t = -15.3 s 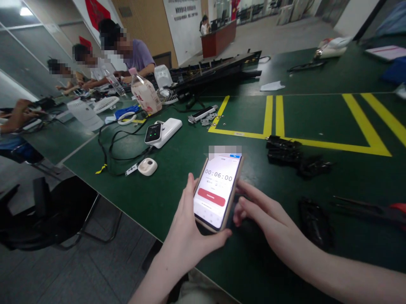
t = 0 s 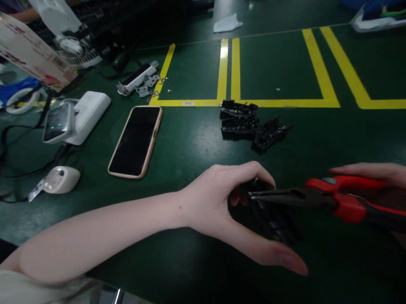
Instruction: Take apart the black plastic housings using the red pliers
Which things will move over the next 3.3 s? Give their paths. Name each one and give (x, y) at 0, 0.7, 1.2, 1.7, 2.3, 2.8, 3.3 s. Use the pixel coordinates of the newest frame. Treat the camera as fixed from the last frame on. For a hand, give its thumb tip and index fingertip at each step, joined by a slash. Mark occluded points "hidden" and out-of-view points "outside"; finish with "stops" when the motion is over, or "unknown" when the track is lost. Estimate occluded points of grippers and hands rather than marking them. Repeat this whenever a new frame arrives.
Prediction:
red-handled needle-nose pliers: hidden hidden (322, 216) (326, 223) (327, 226) stops
black plastic housing: (270, 213) (272, 220) (274, 225) (272, 226) (271, 228) (270, 230) (269, 232)
left hand: (277, 277)/(273, 202) (290, 285)/(268, 207) (293, 286)/(267, 209) (285, 286)/(268, 212) (278, 288)/(270, 211) (278, 278)/(273, 210) (285, 286)/(274, 215)

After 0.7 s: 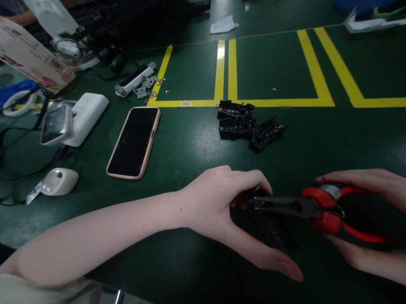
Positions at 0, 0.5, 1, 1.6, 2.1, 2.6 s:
red-handled needle-nose pliers: hidden (319, 213) (322, 220) (323, 223) stops
black plastic housing: (269, 218) (271, 222) (269, 223) (268, 226) (267, 228) (266, 230)
left hand: (287, 281)/(265, 205) (290, 282)/(264, 207) (282, 283)/(265, 210) (275, 284)/(267, 209) (275, 275)/(270, 208) (282, 283)/(271, 213)

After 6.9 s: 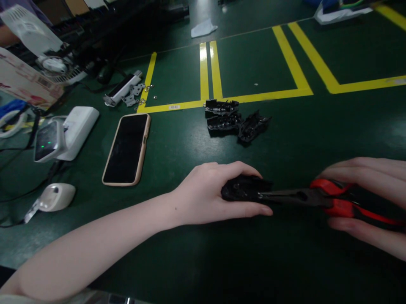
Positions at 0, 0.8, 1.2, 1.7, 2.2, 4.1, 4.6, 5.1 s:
red-handled needle-nose pliers: (325, 198) (322, 200) (321, 200) (323, 201) (319, 199) (324, 202) (315, 200) (322, 200)

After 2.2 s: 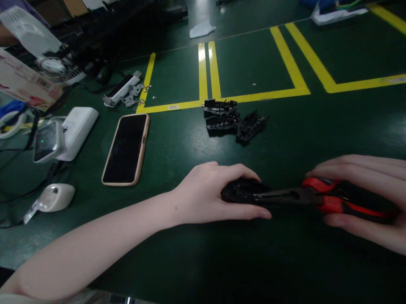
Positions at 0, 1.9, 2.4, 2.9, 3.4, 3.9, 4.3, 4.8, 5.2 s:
right hand: (323, 214)/(312, 179) (322, 217)/(319, 183) (316, 216)/(310, 184) (322, 214)/(315, 183) (316, 213)/(310, 183) (322, 215)/(317, 182) (314, 214)/(309, 184) (322, 213)/(316, 182) (313, 216)/(308, 184)

